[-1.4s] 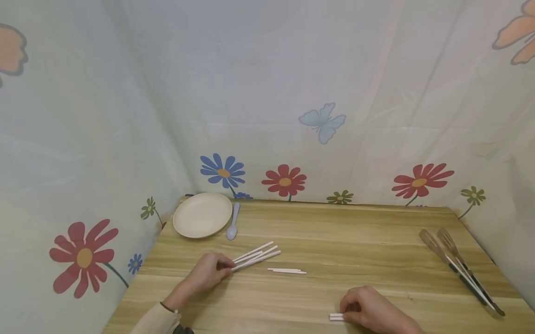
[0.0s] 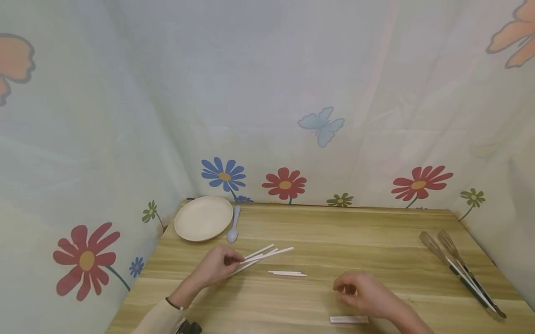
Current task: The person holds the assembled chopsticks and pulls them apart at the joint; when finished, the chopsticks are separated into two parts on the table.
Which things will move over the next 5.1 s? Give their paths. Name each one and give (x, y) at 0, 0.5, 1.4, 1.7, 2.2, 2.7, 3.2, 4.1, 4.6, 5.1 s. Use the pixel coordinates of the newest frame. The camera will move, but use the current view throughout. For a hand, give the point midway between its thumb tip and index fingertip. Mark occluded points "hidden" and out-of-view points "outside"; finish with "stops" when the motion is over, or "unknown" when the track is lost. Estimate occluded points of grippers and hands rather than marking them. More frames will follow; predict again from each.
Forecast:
white chopstick handle half: (275, 253) (286, 254) (304, 258) (310, 260) (317, 260) (319, 259) (321, 259) (327, 256) (356, 252) (352, 260)
white chopstick tip half: (243, 262) (254, 259) (270, 259) (276, 260) (281, 259) (285, 258) (287, 257) (293, 254) (274, 247) (277, 251)
left hand: (238, 260) (246, 258) (261, 257) (265, 257) (271, 256) (276, 256) (279, 254) (282, 249) (261, 244) (263, 248)
right hand: (328, 290) (323, 276) (316, 262) (314, 259) (310, 258) (309, 257) (310, 259) (319, 255) (340, 250) (337, 258)

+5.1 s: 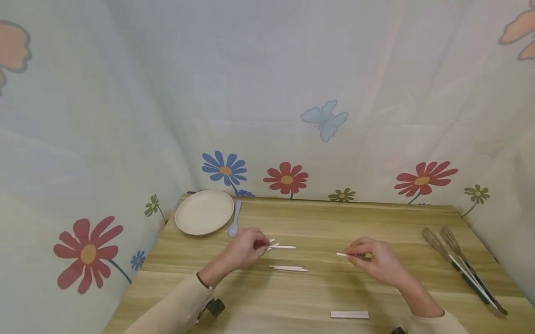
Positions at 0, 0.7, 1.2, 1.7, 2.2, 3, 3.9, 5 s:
white chopstick handle half: (354, 256) (355, 265) (354, 271) (354, 280) (355, 287) (352, 295) (351, 298) (350, 303)
white chopstick tip half: (278, 247) (280, 249) (284, 251) (284, 254) (283, 258) (282, 262) stops
left hand: (264, 244) (266, 247) (269, 249) (269, 252) (270, 255) (270, 258) stops
right hand: (338, 254) (339, 262) (338, 269) (338, 277) (339, 284) (337, 291) (335, 294) (335, 300)

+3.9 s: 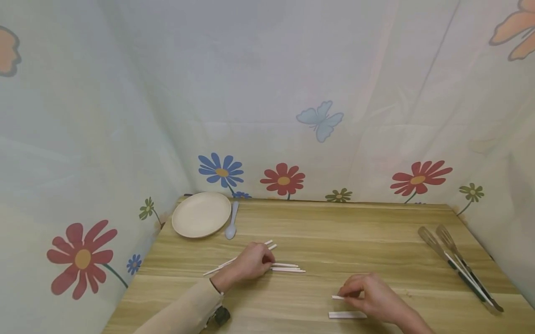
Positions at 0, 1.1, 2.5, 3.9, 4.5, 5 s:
white chopstick handle half: (349, 299) (348, 303) (347, 308) stops
left hand: (268, 260) (267, 263) (262, 263) (251, 260) (244, 260) (242, 261)
right hand: (333, 295) (333, 301) (333, 305) stops

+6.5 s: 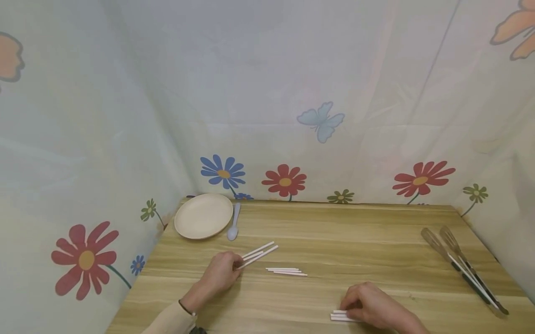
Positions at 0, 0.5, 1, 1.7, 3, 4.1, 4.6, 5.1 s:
white chopstick handle half: (262, 254) (262, 254) (262, 254) (262, 255) (269, 250) (284, 252) (290, 254) (302, 256)
white chopstick tip half: (237, 268) (237, 269) (237, 270) (237, 270) (242, 261) (254, 258) (259, 258) (269, 257)
left hand: (239, 265) (239, 266) (238, 266) (238, 265) (241, 259) (254, 256) (258, 256) (264, 255)
right hand: (336, 310) (336, 310) (335, 310) (333, 310) (332, 298) (322, 273) (317, 264) (311, 259)

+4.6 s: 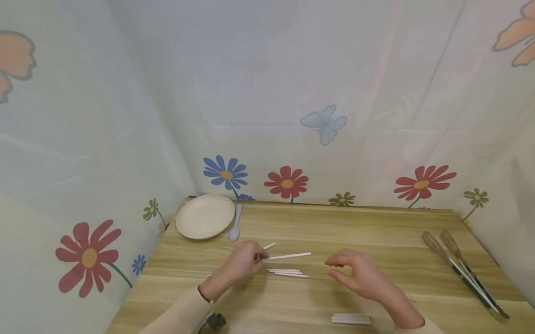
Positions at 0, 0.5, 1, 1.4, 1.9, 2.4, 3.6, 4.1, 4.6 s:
white chopstick handle half: (292, 255) (303, 257) (313, 259) (318, 260) (319, 260) (321, 261) hidden (352, 261) (352, 266)
white chopstick tip half: (261, 259) (271, 258) (279, 260) (284, 259) (285, 259) (286, 260) hidden (274, 253) (275, 256)
left hand: (260, 257) (266, 256) (273, 256) (278, 256) (281, 256) (283, 256) unknown
right hand: (319, 265) (313, 260) (311, 257) stops

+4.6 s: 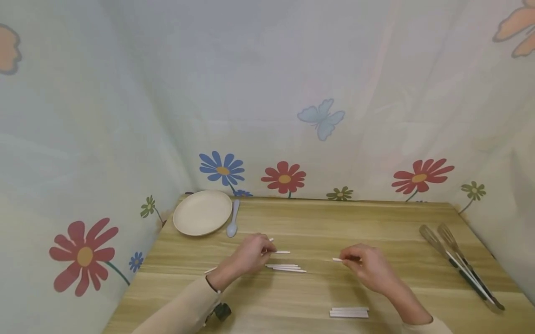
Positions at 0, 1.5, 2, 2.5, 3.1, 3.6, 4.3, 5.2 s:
white chopstick handle half: (349, 261) (350, 276) (350, 282) (349, 286) (349, 292) (350, 295) (350, 296) (350, 299)
white chopstick tip half: (273, 252) (272, 255) (273, 258) (274, 259) (276, 260) stops
left hand: (268, 250) (267, 253) (267, 255) (268, 256) (269, 257) stops
right hand: (334, 259) (333, 274) (334, 279) (334, 283) (334, 288) (335, 291) stops

